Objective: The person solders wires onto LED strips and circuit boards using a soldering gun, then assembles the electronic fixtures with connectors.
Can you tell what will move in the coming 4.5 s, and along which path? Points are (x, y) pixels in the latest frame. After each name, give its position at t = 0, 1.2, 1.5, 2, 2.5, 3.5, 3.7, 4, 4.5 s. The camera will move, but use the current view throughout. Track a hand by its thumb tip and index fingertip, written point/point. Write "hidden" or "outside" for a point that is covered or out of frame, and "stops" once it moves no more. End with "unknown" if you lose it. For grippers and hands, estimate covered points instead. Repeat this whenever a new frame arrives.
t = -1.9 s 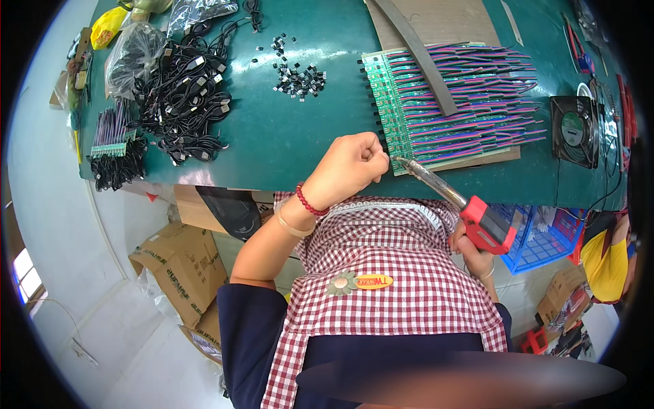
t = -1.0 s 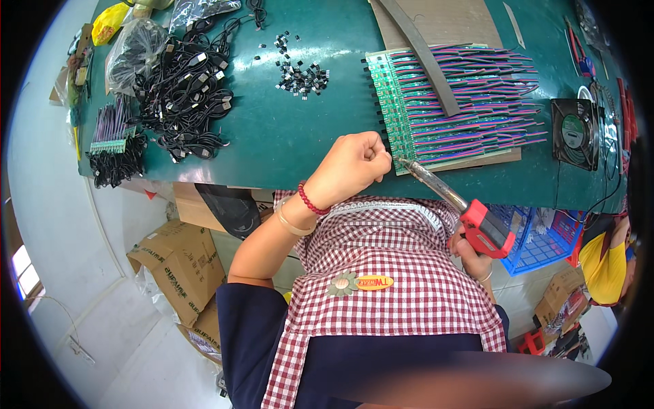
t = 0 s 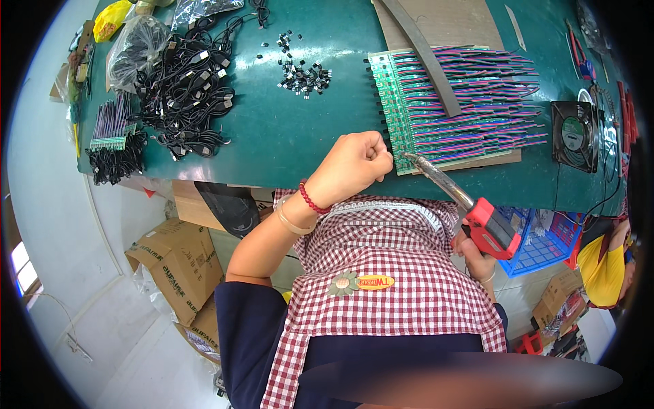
red soldering gun: (481, 215) (501, 210) (507, 191) (443, 150) (483, 180) (473, 222) stops
small black electronic component: hidden hidden hidden (410, 197) (391, 172) (393, 171) hidden hidden hidden
right hand: (461, 242)/(462, 231) (474, 236)/(479, 207) (467, 220)/(477, 190) (416, 198)/(417, 187) (451, 215)/(459, 181) (456, 249)/(454, 248) (452, 248)/(454, 242) (454, 249)/(456, 224) (453, 247)/(452, 243)

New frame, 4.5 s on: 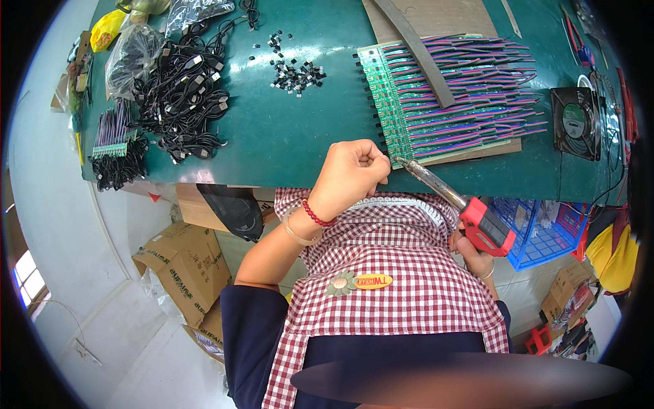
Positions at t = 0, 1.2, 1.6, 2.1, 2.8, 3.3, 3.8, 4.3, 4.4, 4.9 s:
red soldering gun: (473, 214) (482, 219) (477, 214) (506, 213) (604, 149) (620, 211) (625, 201) (613, 164) (567, 100) (476, 102)
coiled black USB cable: (249, 12) (249, 12) (249, 12) (249, 12) (249, 12) (249, 12) (249, 6) (256, 40) (288, 60) (412, 148)
right hand: (455, 242)/(455, 237) (460, 245)/(461, 230) (457, 243)/(459, 217) (481, 238)/(483, 214) (593, 158)/(593, 153) (606, 205)/(609, 190) (607, 206)/(609, 182) (578, 166)/(584, 138) (515, 125)/(532, 91) (434, 151)/(441, 138)

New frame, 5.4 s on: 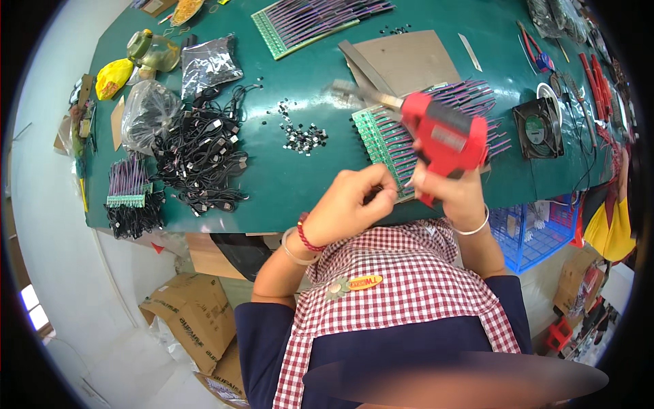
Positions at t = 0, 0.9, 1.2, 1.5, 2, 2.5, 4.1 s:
red soldering gun: (427, 118) (427, 113) (441, 104) (433, 104) (461, 114) (443, 150) (441, 154)
coiled black USB cable: (376, 191) (380, 174) (375, 168) (380, 164) (352, 123) (351, 123) hidden
left hand: (390, 194)/(387, 194) (398, 174)/(395, 171) (388, 165)/(384, 161) (392, 164)/(387, 160) (356, 118)/(352, 115) (353, 121)/(349, 119) (354, 121)/(350, 121)
right hand: (421, 172)/(422, 147) (411, 168)/(415, 143) (417, 153)/(422, 126) (410, 156)/(414, 129) (450, 154)/(448, 134) (438, 183)/(436, 172) (435, 188)/(436, 178)

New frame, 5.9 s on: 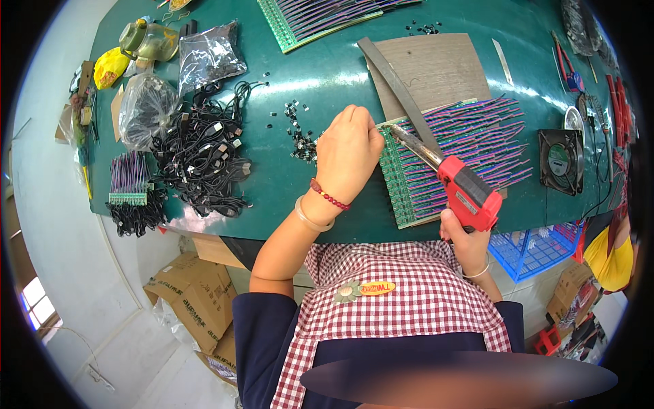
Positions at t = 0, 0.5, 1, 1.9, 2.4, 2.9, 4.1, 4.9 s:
red soldering gun: (456, 176) (462, 177) (463, 180) (458, 184) (456, 184) (468, 186) (613, 209) (550, 177)
right hand: (444, 211)/(446, 207) (448, 214)/(452, 201) (449, 217)/(451, 200) (444, 221)/(444, 221) (445, 221)/(447, 203) (451, 222)/(455, 203) (601, 208)/(601, 195) (521, 211)/(523, 178)

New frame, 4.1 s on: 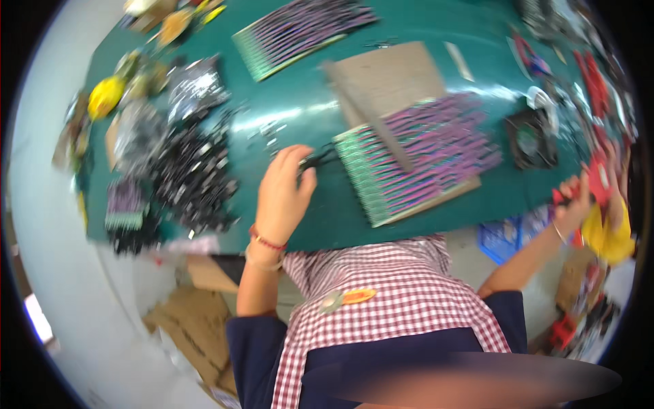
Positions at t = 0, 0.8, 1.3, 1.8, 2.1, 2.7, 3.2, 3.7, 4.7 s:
red soldering gun: (597, 172) (510, 147) (391, 128) (409, 127) (412, 131) (407, 153) (451, 132) (433, 168) (423, 179)
coiled black USB cable: hidden (259, 145) (352, 198) (355, 205) (359, 205) (355, 244) (344, 181) hidden hidden
left hand: (307, 169)/(307, 151) (253, 123)/(249, 124) (362, 193)/(349, 194) (370, 189)/(362, 196) (372, 186)/(369, 194) (380, 198)/(378, 205) (353, 169)/(351, 168) (337, 143)/(334, 144) (340, 145)/(335, 144)
right hand: (583, 175)/(581, 163) (488, 185)/(485, 156) (371, 189)/(374, 173) (381, 188)/(390, 152) (398, 192)/(401, 157) (391, 204)/(396, 177) (424, 180)/(430, 153) (425, 205)/(424, 189) (416, 217)/(422, 203)

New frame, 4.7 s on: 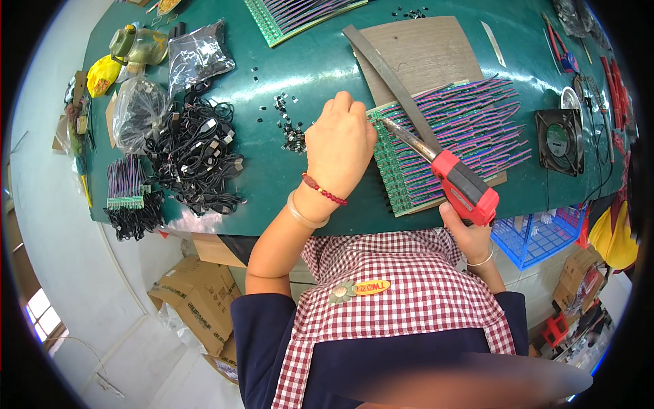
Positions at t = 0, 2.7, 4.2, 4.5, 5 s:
red soldering gun: (450, 171) (454, 177) (507, 160) (502, 150) (471, 146)
coiled black USB cable: hidden hidden (329, 180) (348, 186) (357, 179)
left hand: (363, 124)/(358, 123) (365, 123)/(363, 121) (297, 186)/(293, 178) (327, 192)/(325, 184) (351, 175)/(349, 172)
right hand: (438, 211)/(446, 196) (442, 215)/(446, 205) (485, 194)/(484, 170) (480, 189)/(480, 165) (449, 198)/(450, 168)

